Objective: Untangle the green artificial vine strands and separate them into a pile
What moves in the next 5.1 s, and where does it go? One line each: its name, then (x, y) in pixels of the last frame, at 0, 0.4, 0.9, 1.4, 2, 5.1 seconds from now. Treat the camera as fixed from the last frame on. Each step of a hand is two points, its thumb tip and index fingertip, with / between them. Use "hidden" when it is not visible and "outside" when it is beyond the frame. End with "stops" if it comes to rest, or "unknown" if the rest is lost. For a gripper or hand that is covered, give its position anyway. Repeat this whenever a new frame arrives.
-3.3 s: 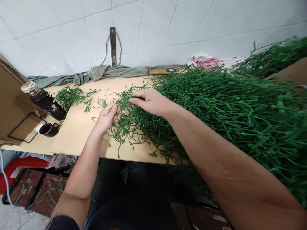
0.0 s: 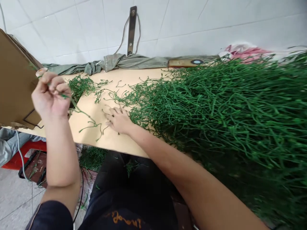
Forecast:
green artificial vine strand: (67, 98) (39, 137) (64, 165) hidden hidden hidden
small clump of green vine sprigs: (81, 86) (81, 86) (81, 86) (81, 86) (84, 80) hidden
left hand: (48, 76)/(42, 79) (18, 118)/(23, 124) (67, 148)/(68, 154) (94, 96)/(90, 91) (85, 83)/(80, 82) (126, 125)/(127, 110)
right hand: (107, 123)/(106, 115) (138, 105)/(139, 103) (140, 105)/(141, 103) (139, 105)/(140, 103) (140, 104)/(140, 101) (162, 90)/(157, 90)

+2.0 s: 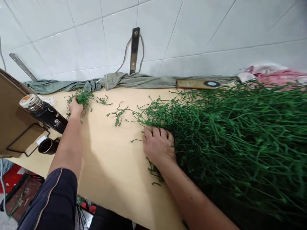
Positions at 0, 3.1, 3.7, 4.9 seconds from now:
green artificial vine strand: hidden (167, 136) (173, 151) (189, 164)
tangled heap of green vine sprigs: hidden (154, 45) (154, 45) (127, 79)
left hand: (83, 103)/(78, 101) (129, 182)/(130, 158) (79, 169)/(70, 157) (124, 113)/(115, 99)
right hand: (146, 136)/(146, 130) (182, 137)/(173, 134) (183, 150)/(175, 141) (202, 159)/(197, 157)

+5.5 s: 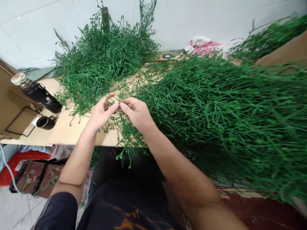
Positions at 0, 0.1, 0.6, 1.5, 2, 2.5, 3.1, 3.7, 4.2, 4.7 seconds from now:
green artificial vine strand: (119, 104) (120, 103) (113, 103) (129, 94) (125, 88) (124, 81) (126, 79) (124, 88) (121, 96) (149, 68)
left hand: (120, 103)/(117, 99) (120, 99)/(117, 102) (102, 87)/(103, 95) (90, 82)/(94, 89) (100, 84)/(101, 88) (77, 90)/(75, 80) (65, 81)/(61, 74) (120, 97)/(117, 106) (120, 98)/(116, 108) (137, 122)/(126, 133)
right hand: (118, 103)/(120, 106) (119, 103)/(120, 107) (119, 109)/(120, 117) (126, 102)/(127, 109) (125, 80)/(125, 86) (127, 70)/(124, 77) (125, 69)/(125, 76) (129, 74)/(130, 80) (117, 94)/(123, 98) (143, 73)/(137, 79)

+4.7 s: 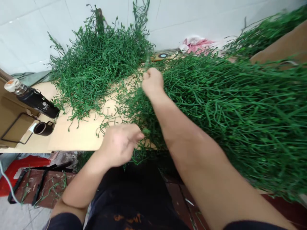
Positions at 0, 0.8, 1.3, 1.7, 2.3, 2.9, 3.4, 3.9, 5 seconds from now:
green artificial vine strand: (146, 70) (140, 76) (127, 85) (157, 63) (140, 76) (131, 104) (129, 92) (183, 37) (154, 53)
left hand: (138, 128)/(127, 138) (134, 101)/(132, 104) (125, 101)/(124, 108) (136, 125)/(137, 132) (132, 106)/(125, 112) (135, 108)/(129, 115) (133, 99)/(124, 113) (181, 142)/(176, 147) (152, 112)/(147, 126)
right hand: (140, 76)/(134, 81) (127, 79)/(132, 86) (122, 89)/(129, 94) (147, 63)/(147, 76) (133, 83)/(137, 93) (128, 109)/(141, 110) (135, 101)/(139, 104) (168, 54)/(172, 63) (146, 64)/(143, 70)

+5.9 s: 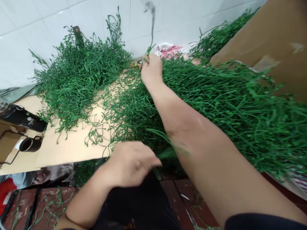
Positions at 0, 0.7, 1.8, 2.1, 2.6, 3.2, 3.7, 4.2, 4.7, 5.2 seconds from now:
green artificial vine strand: (149, 51) hidden (142, 45) (126, 67) (130, 64) (121, 78) (126, 78) (130, 73) (149, 56) (146, 84)
left hand: (154, 154)/(142, 166) (130, 113)/(130, 124) (124, 122)/(123, 119) (128, 112)/(124, 103) (133, 128)/(130, 140) (127, 110)/(122, 99) (123, 115)/(124, 123) (122, 117)/(123, 127) (118, 120)/(122, 126) (121, 120)/(119, 114)

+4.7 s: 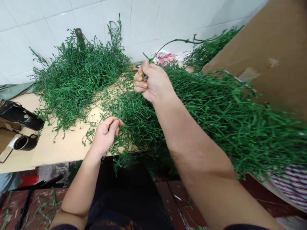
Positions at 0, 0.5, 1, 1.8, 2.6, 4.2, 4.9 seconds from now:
green artificial vine strand: (151, 60) (147, 86) (111, 106) (52, 182) hidden hidden hidden
left hand: (118, 120)/(121, 126) (120, 121)/(119, 114) (107, 106)/(109, 105) (49, 177)/(48, 181) (76, 125)/(73, 117) (75, 118)/(76, 116) (85, 113)/(84, 111)
right hand: (143, 52)/(143, 72) (138, 61)/(141, 85) (107, 111)/(116, 118) (96, 131)/(93, 126) (145, 90)/(154, 85) (126, 96)/(125, 97) (96, 113)/(99, 110)

